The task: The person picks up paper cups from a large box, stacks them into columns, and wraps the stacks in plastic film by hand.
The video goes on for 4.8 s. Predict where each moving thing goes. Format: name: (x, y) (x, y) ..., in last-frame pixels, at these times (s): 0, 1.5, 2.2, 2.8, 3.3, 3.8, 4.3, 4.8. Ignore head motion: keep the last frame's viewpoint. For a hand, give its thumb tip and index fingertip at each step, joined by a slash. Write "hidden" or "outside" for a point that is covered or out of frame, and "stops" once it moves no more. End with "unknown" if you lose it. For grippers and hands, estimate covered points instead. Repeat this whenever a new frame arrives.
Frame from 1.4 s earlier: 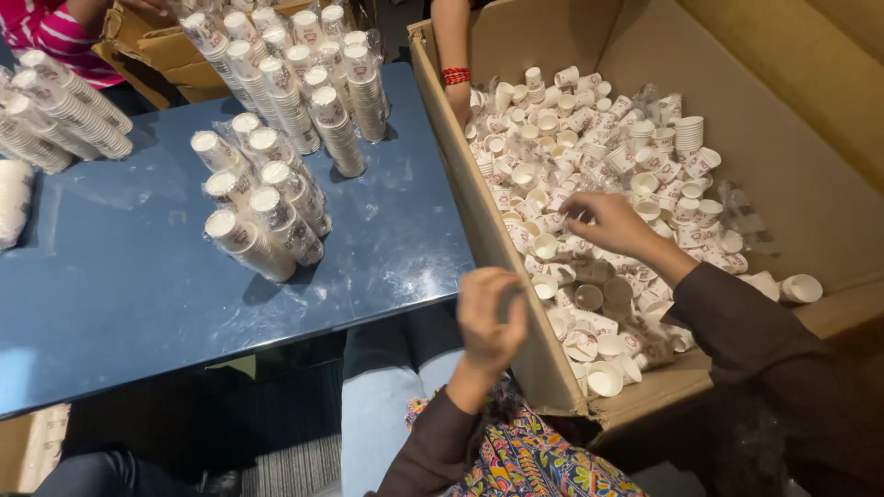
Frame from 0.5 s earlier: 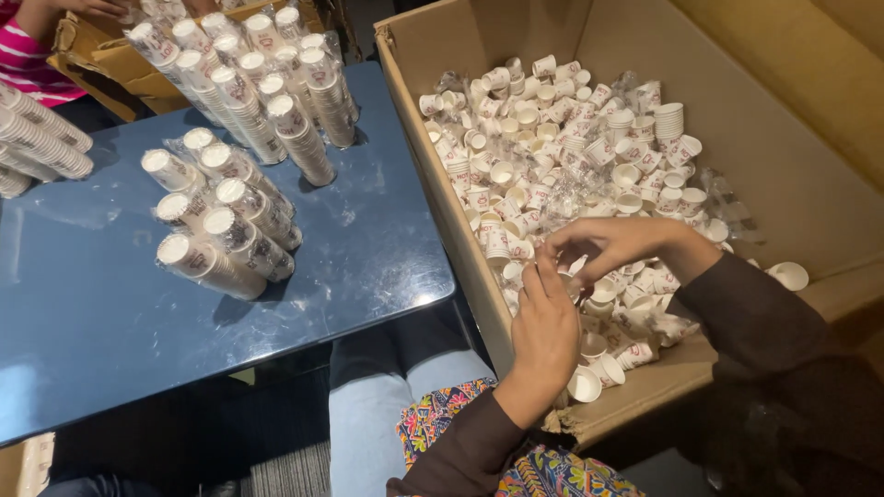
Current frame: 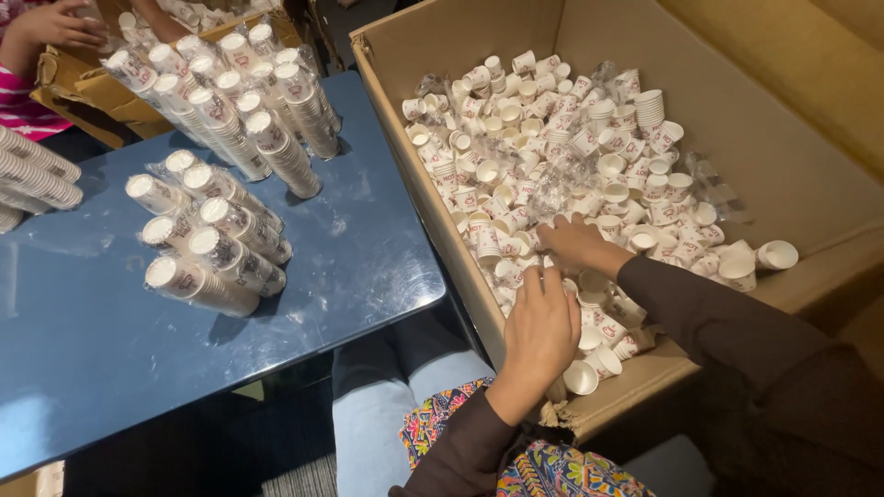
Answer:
stack of paper cups: (548, 273) (540, 250) (537, 251) (528, 246) (534, 248) (531, 249) (531, 249) (516, 247)
left hand: (573, 296)/(556, 277) (554, 260)/(526, 230) (550, 262)/(527, 233) (534, 257)/(513, 235) (540, 259)/(523, 237) (538, 260)/(521, 237) (537, 259)/(520, 236) (521, 253)/(506, 233)
right hand: (554, 261)/(541, 236) (565, 253)/(539, 232) (540, 223)/(549, 222) (556, 197)/(537, 206) (555, 226)/(558, 226) (541, 255)/(540, 232) (544, 221)/(526, 189) (558, 232)/(531, 210)

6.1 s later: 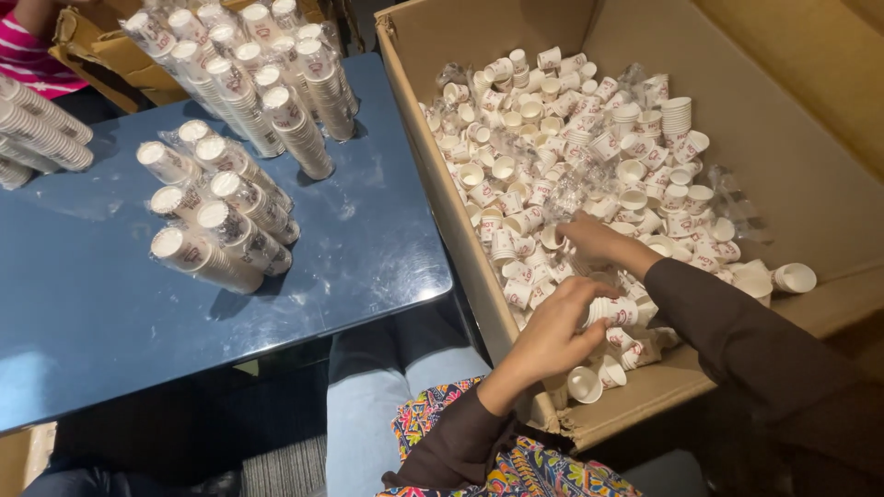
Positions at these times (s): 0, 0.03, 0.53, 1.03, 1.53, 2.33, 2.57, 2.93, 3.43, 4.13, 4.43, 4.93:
stack of paper cups: (610, 312) (611, 313) (602, 293) (571, 268) (549, 263) (557, 263) (593, 287) (592, 285) (554, 267) (609, 291) (610, 292) (594, 283)
white paper cup: hidden hidden (553, 239) (555, 233) (560, 222) hidden hidden hidden hidden hidden hidden hidden
left hand: (603, 324)/(613, 291) (602, 324)/(612, 291) (600, 303)/(599, 275) (575, 280)/(563, 254) (559, 273)/(520, 241) (568, 264)/(557, 243) (603, 291)/(586, 268) (602, 294)/(582, 270) (563, 267)/(546, 249) (626, 305)/(601, 286) (628, 307)/(602, 285) (612, 293)/(590, 275)
right hand: (579, 261)/(559, 246) (581, 257)/(561, 243) (567, 256)/(562, 249) (569, 230)/(573, 224) (590, 229)/(587, 222) (584, 236)/(574, 231) (574, 234)/(556, 220) (558, 255)/(561, 245) (624, 224)/(602, 224) (618, 250)/(630, 243) (611, 258)/(603, 250) (590, 253)/(585, 254)

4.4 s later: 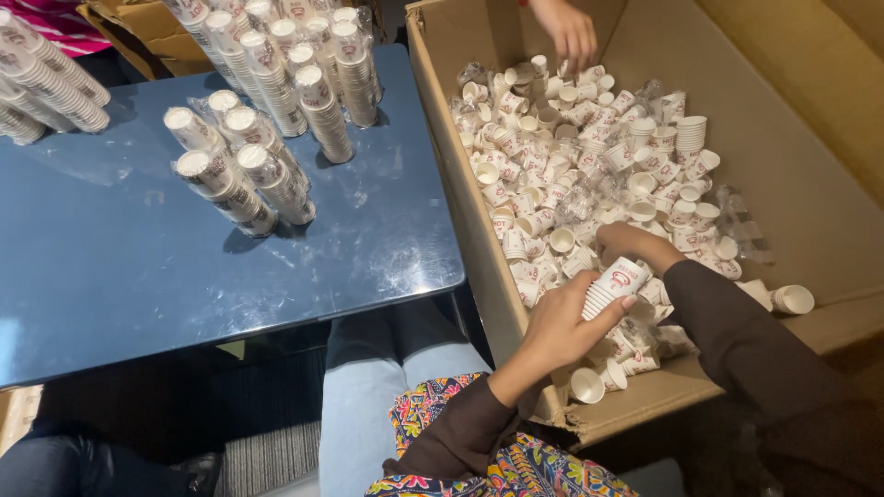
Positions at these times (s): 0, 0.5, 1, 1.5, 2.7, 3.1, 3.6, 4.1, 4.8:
stack of paper cups: (612, 289) (598, 278) (584, 266) (596, 271) (580, 261) (589, 269) (586, 267) (571, 275) (599, 284)
white paper cup: hidden hidden hidden hidden hidden hidden (598, 191) (572, 245) hidden
left hand: (630, 303)/(604, 282) (615, 288)/(594, 271) (601, 273)/(582, 255) (606, 279)/(580, 257) (598, 270)/(572, 219) (605, 281)/(585, 233) (599, 275)/(584, 242) (578, 264)/(564, 235) (607, 282)/(601, 273)
right hand: (609, 263)/(601, 256) (589, 256)/(584, 257) (595, 256)/(583, 240) (625, 289)/(577, 243) (567, 193)/(547, 196) (562, 263)/(541, 237) (601, 201)/(580, 178) (590, 250)/(578, 231) (545, 267)/(536, 252)

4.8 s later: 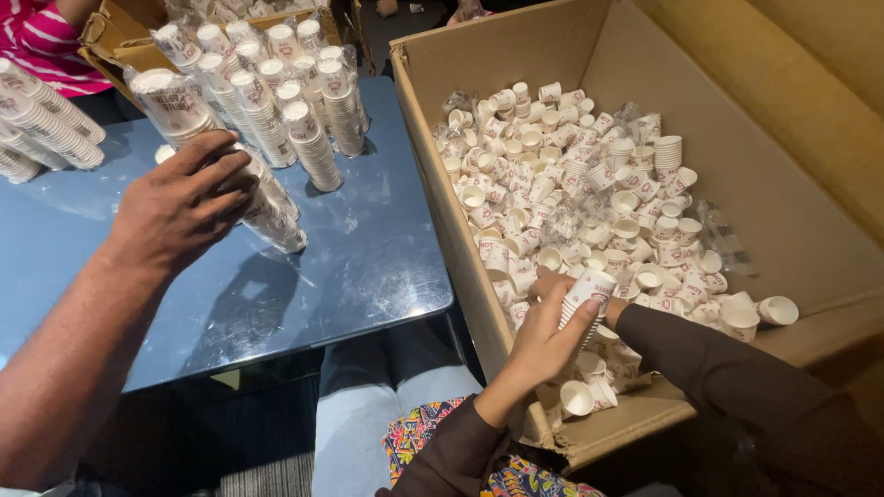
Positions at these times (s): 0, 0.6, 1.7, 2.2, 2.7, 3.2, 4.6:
stack of paper cups: (584, 304) (577, 308) (558, 299) (577, 311) (608, 334) (618, 343) (580, 300)
white paper cup: hidden hidden (600, 227) (587, 284) hidden hidden hidden
left hand: (592, 302)/(586, 293) (585, 301)/(580, 294) (562, 287)/(557, 276) (589, 304)/(571, 287) (615, 350)/(597, 321) (623, 361)/(602, 334) (592, 305)/(575, 294)
right hand: (537, 287)/(528, 273) (526, 312)/(500, 292) (609, 236)/(590, 211) (605, 299)/(570, 276) (614, 240)/(630, 234) (618, 273)/(612, 263) (609, 275)/(571, 248)

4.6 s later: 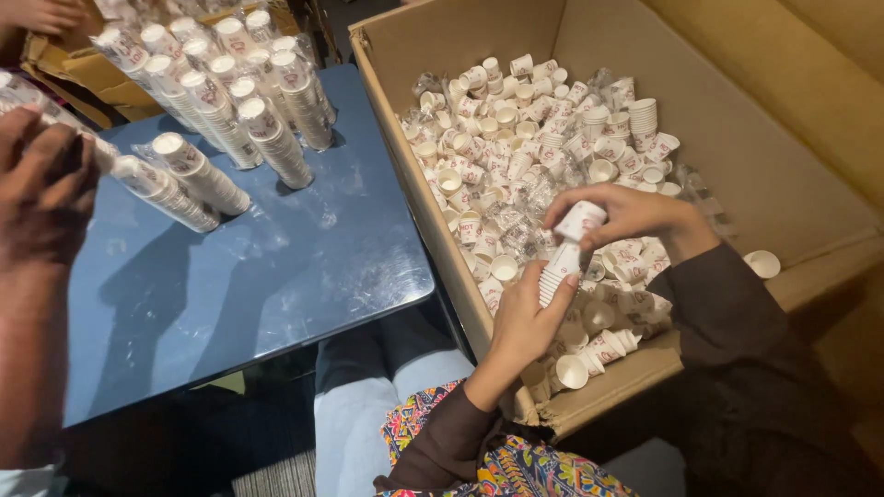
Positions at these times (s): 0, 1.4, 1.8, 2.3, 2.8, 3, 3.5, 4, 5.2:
stack of paper cups: (559, 273) (554, 276) (550, 277) (538, 265) (552, 269) (549, 270) (532, 256) (530, 251) (552, 255)
white paper cup: hidden hidden hidden hidden (527, 216) (550, 190) hidden hidden hidden
left hand: (572, 278)/(554, 267) (558, 273)/(548, 253) (551, 269)/(544, 253) (538, 265)/(522, 230) (553, 268)/(543, 234) (546, 266)/(536, 238) (527, 263)/(510, 222) (526, 263)/(505, 221) (549, 270)/(530, 225)
right hand: (587, 246)/(549, 221) (557, 202)/(565, 198) (569, 222)/(583, 213) (540, 217)/(539, 206) (542, 215)/(553, 209) (577, 202)/(577, 190) (552, 199)/(543, 195) (559, 261)/(548, 254) (552, 245)/(548, 244)

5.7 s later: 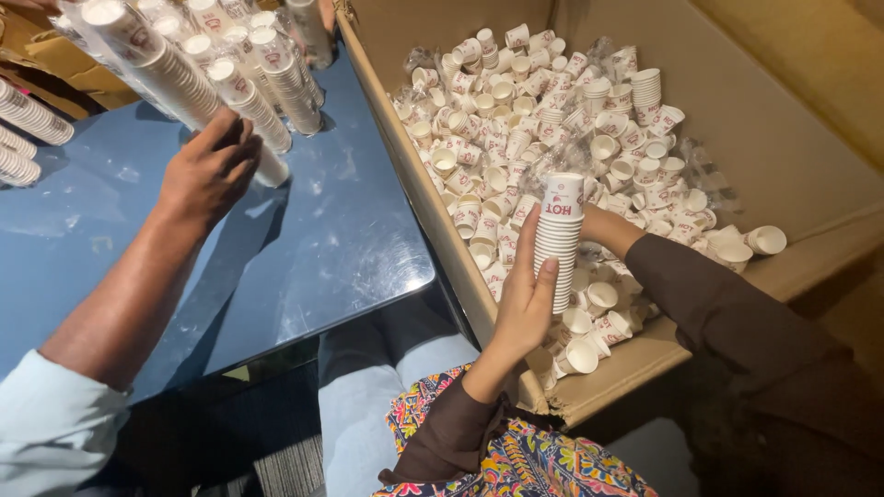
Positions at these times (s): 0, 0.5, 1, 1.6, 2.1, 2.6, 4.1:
stack of paper cups: (557, 242) (557, 243) (543, 233) (548, 233) (553, 233) (554, 239) (374, 252)
clear plastic sleeve: hidden hidden hidden (546, 160) (546, 160) hidden (551, 185)
left hand: (553, 256)/(534, 208) (552, 256)/(536, 210) (541, 252)/(514, 206) (544, 255)/(522, 208) (550, 255)/(526, 206) (548, 257)/(520, 212) (410, 266)/(353, 275)
right hand: (552, 229)/(550, 220) (573, 175)/(578, 166) (582, 149)/(570, 142) (527, 242)/(527, 232) (538, 187)/(548, 172) (599, 159)/(578, 139) (573, 224)/(549, 213)

